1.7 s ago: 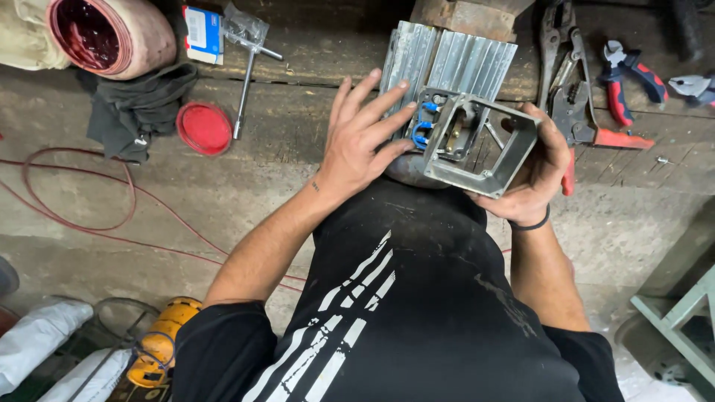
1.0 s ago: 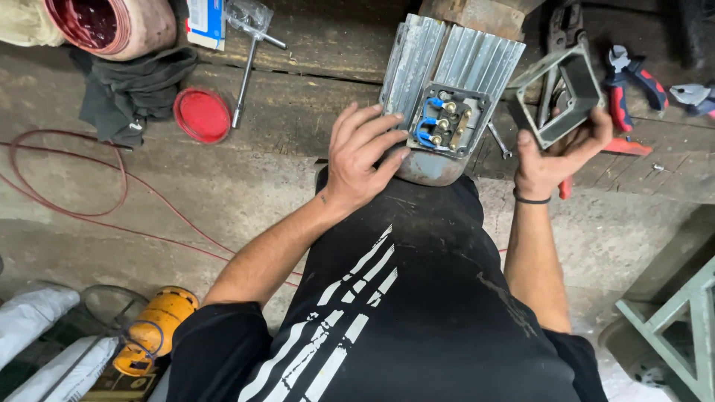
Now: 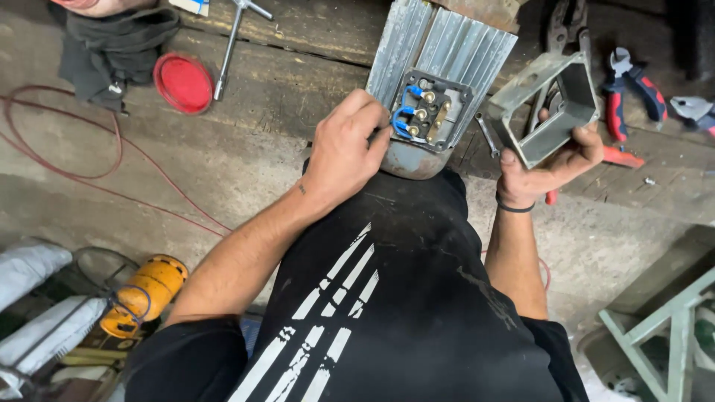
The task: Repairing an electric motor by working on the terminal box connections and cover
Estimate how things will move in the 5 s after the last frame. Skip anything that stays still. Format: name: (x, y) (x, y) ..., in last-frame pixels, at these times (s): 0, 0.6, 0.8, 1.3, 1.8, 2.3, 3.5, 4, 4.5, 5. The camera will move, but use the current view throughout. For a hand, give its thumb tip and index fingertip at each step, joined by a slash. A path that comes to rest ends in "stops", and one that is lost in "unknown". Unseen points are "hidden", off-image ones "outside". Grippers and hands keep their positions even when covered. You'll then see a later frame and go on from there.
square gray metal terminal box housing: (543, 109) (444, 122) (439, 120) (435, 118) (427, 113) (429, 114) stops
left hand: (386, 128)/(381, 127) (386, 127)/(386, 128) (382, 131)/(386, 129) (376, 139)/(382, 122) (387, 135)/(384, 121) (388, 136)/(383, 121) (398, 128)/(384, 108) (429, 84)/(454, 78) (413, 79)/(442, 75) (417, 79)/(442, 78)
right hand: (509, 156)/(576, 136) (433, 172)/(487, 128) (428, 168)/(480, 126) (416, 161)/(455, 107) (420, 161)/(479, 81) (423, 160)/(477, 88) (407, 168)/(466, 102) (421, 164)/(478, 91) (413, 171)/(485, 82) (407, 174)/(487, 88)

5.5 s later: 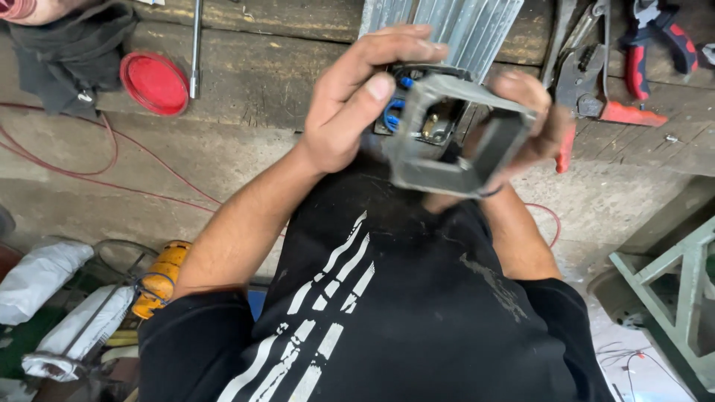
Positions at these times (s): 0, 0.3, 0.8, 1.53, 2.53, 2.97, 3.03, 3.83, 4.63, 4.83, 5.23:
square gray metal terminal box housing: (460, 136) (581, 150) (550, 112) (512, 97) stops
left hand: (389, 85)/(426, 55) (412, 149)/(426, 53) (408, 149)/(426, 44) (363, 132)/(363, 115) outside (368, 3)/outside (374, 13)/(372, 0) (299, 149)/(300, 134) (355, 168)/(354, 145) (347, 173)/(353, 148) (354, 165)/(352, 149)
right hand: (486, 154)/(568, 118) (642, 177)/(692, 135) (579, 112)/(642, 99) (495, 106)/(549, 68) (439, 172)/(453, 146) (626, 127)/(622, 115) (638, 110)/(634, 97) (374, 188)/(368, 143) (370, 150)/(368, 127) (362, 159)/(363, 132) (385, 141)/(368, 116)

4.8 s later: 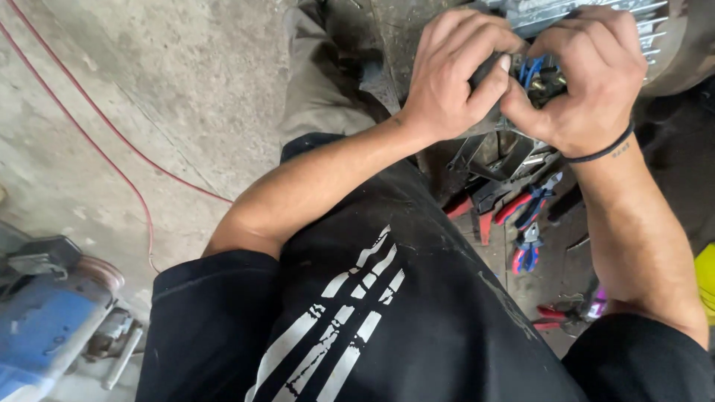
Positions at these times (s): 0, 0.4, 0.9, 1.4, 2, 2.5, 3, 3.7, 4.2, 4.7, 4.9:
left hand: (507, 61)/(516, 51) (497, 64)/(514, 50) (495, 70)/(520, 49) (508, 67)/(521, 47) (505, 70)/(510, 41) (500, 75)/(518, 53) (499, 66)/(521, 47) (505, 64)/(524, 47) (508, 63)/(523, 50) (507, 88)/(515, 90) (490, 95)/(501, 101)
right hand: (504, 69)/(533, 52) (500, 84)/(540, 47) (503, 126)/(541, 65) (505, 105)/(523, 75) (517, 81)/(529, 67) (514, 111)/(532, 85) (539, 95)/(542, 71) (531, 71)/(531, 73) (519, 90)/(525, 94) (546, 65)/(538, 62) (521, 67)/(541, 64)

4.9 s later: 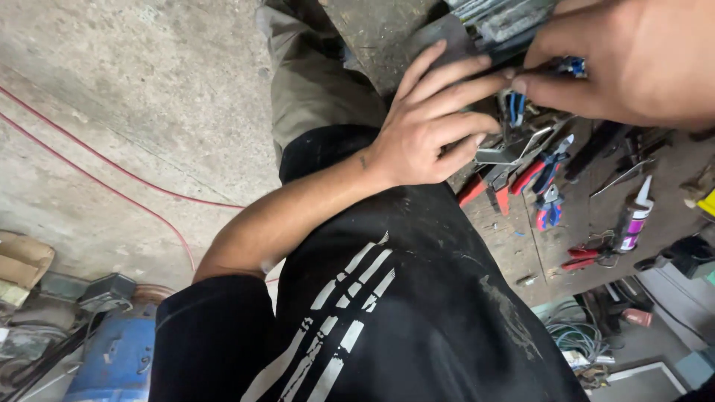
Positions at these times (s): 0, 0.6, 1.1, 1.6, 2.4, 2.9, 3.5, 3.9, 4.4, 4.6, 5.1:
left hand: (487, 128)/(499, 124) (488, 156)/(509, 142) (508, 129)/(521, 125) (494, 126)/(515, 124) (497, 142)/(520, 119) (503, 130)/(519, 124) (506, 144)/(519, 121) (514, 147)/(558, 84) (589, 82)/(586, 69) (578, 85)/(575, 75) (546, 81)/(648, 33)
right hand: (514, 79)/(536, 68) (585, 77)/(569, 87) (566, 89)/(570, 86) (581, 97)/(553, 98) (560, 98)/(546, 90) (583, 76)/(533, 71) (636, 125)/(645, 122) (562, 181)/(565, 178) (603, 141)/(640, 123) (587, 137)/(634, 120) (613, 128)/(636, 116)

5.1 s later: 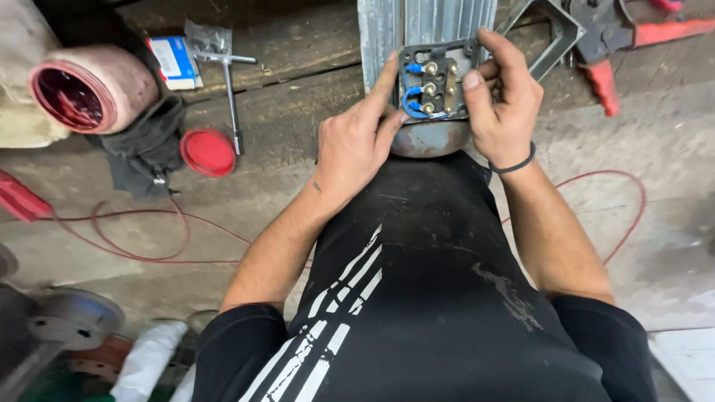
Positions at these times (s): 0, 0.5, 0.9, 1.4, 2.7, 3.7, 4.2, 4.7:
square gray metal terminal box housing: (541, 37) (541, 37) (541, 37) (541, 37) (438, 96) (444, 88) (446, 88) (449, 86)
left hand: (402, 113)/(390, 58) (392, 121)/(386, 61) (395, 125)/(395, 72) (395, 119)/(390, 63) (385, 121)/(389, 74) (394, 125)/(390, 63) (404, 138)/(388, 65) (430, 133)/(404, 26)
right hand: (472, 71)/(483, 34) (450, 126)/(453, 117) (423, 132)/(415, 125) (519, 92)/(534, 62) (439, 161)/(457, 70) (450, 138)/(459, 42) (444, 150)/(460, 41) (453, 133)/(492, 17)

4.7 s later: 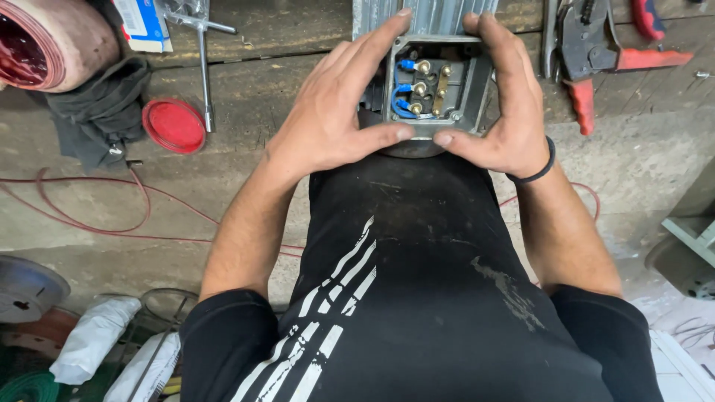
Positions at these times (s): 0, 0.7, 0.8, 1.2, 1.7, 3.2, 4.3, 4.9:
left hand: (413, 136)/(397, 19) (406, 106)/(403, 26) (408, 89)/(409, 31) (416, 78)/(412, 35) (407, 62)/(426, 40) (391, 125)/(379, 70) (389, 116)/(381, 62) (385, 118)/(376, 65)
right hand: (437, 138)/(489, 22) (431, 144)/(492, 26) (433, 147)/(487, 30) (428, 156)/(480, 35) (435, 132)/(503, 28) (442, 131)/(488, 42) (441, 131)/(479, 35) (447, 152)/(483, 27)

